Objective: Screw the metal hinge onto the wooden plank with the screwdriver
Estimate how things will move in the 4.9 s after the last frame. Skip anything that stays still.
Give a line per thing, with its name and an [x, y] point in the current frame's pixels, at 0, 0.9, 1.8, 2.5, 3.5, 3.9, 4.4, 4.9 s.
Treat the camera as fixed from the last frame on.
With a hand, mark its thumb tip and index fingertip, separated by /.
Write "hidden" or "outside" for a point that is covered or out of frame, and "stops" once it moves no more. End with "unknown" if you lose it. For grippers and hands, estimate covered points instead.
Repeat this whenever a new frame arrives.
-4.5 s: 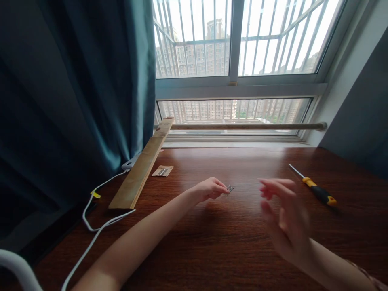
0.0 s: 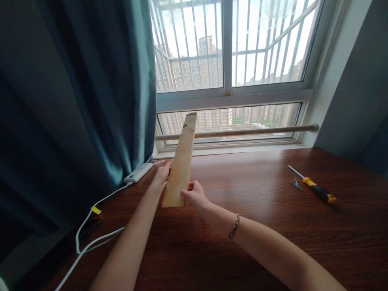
long wooden plank: [182, 162] [253, 178] [254, 178] [253, 175] [253, 177] [252, 175] [252, 178] [250, 178]
left hand: [176, 159]/[179, 168] [246, 197]/[246, 187] [249, 195]/[249, 188] [248, 195]/[247, 187] [249, 195]/[247, 190] stops
right hand: [181, 192]/[187, 187] [268, 215]/[265, 208] [268, 213]/[263, 209] [268, 207]/[266, 210] [270, 207]/[265, 209] [270, 206]/[266, 210] [271, 207]/[269, 211] [275, 204]/[271, 209]

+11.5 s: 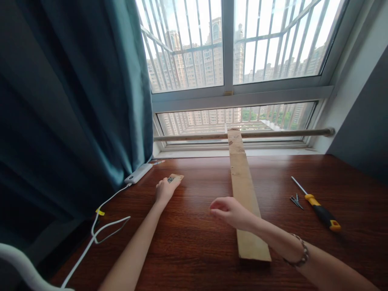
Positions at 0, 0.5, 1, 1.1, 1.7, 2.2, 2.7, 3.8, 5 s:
metal hinge: [170, 179] [216, 175] [222, 173] [220, 173] [221, 170] [229, 164] [231, 169] stops
small wooden piece: [175, 179] [220, 173] [219, 170] [217, 169] [212, 171] [214, 168] [220, 172] stops
left hand: [179, 181]/[173, 183] [218, 176]/[219, 178] [225, 182]/[223, 174] [221, 176]/[215, 163] [220, 176]/[220, 173] [218, 170]/[218, 170] [226, 173]/[223, 173] [230, 174]/[225, 174] [231, 174]/[226, 172]
right hand: [211, 213]/[210, 213] [214, 172]/[215, 175] [218, 170]/[219, 169] [219, 168]/[219, 169] [217, 171]/[221, 168] [229, 162]/[230, 160] [231, 165]/[232, 163] [234, 167]/[236, 166] [304, 195]/[300, 196]

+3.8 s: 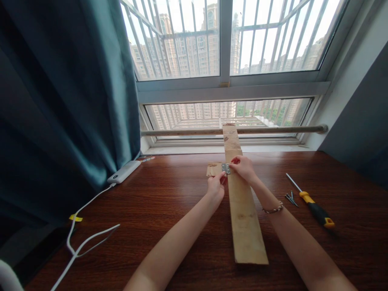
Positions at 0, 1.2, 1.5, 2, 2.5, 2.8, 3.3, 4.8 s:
single screw: hidden hidden hidden [237, 157] [228, 165] stops
right hand: [230, 164]/[231, 163] [298, 192]/[293, 193] [293, 190]/[289, 189] [237, 157]/[236, 155] [231, 162]/[227, 161] [230, 164]/[226, 162] [230, 164]/[226, 164] [285, 186]/[285, 182]

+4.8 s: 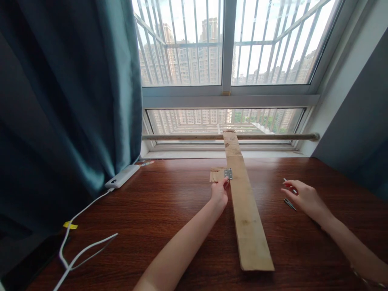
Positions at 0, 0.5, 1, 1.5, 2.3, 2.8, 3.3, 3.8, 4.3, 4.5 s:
yellow and black screwdriver: [307, 205] [306, 206] [289, 182] [264, 147] [253, 147] [247, 150] [246, 150] stops
right hand: [284, 190]/[284, 187] [305, 209]/[308, 206] unknown

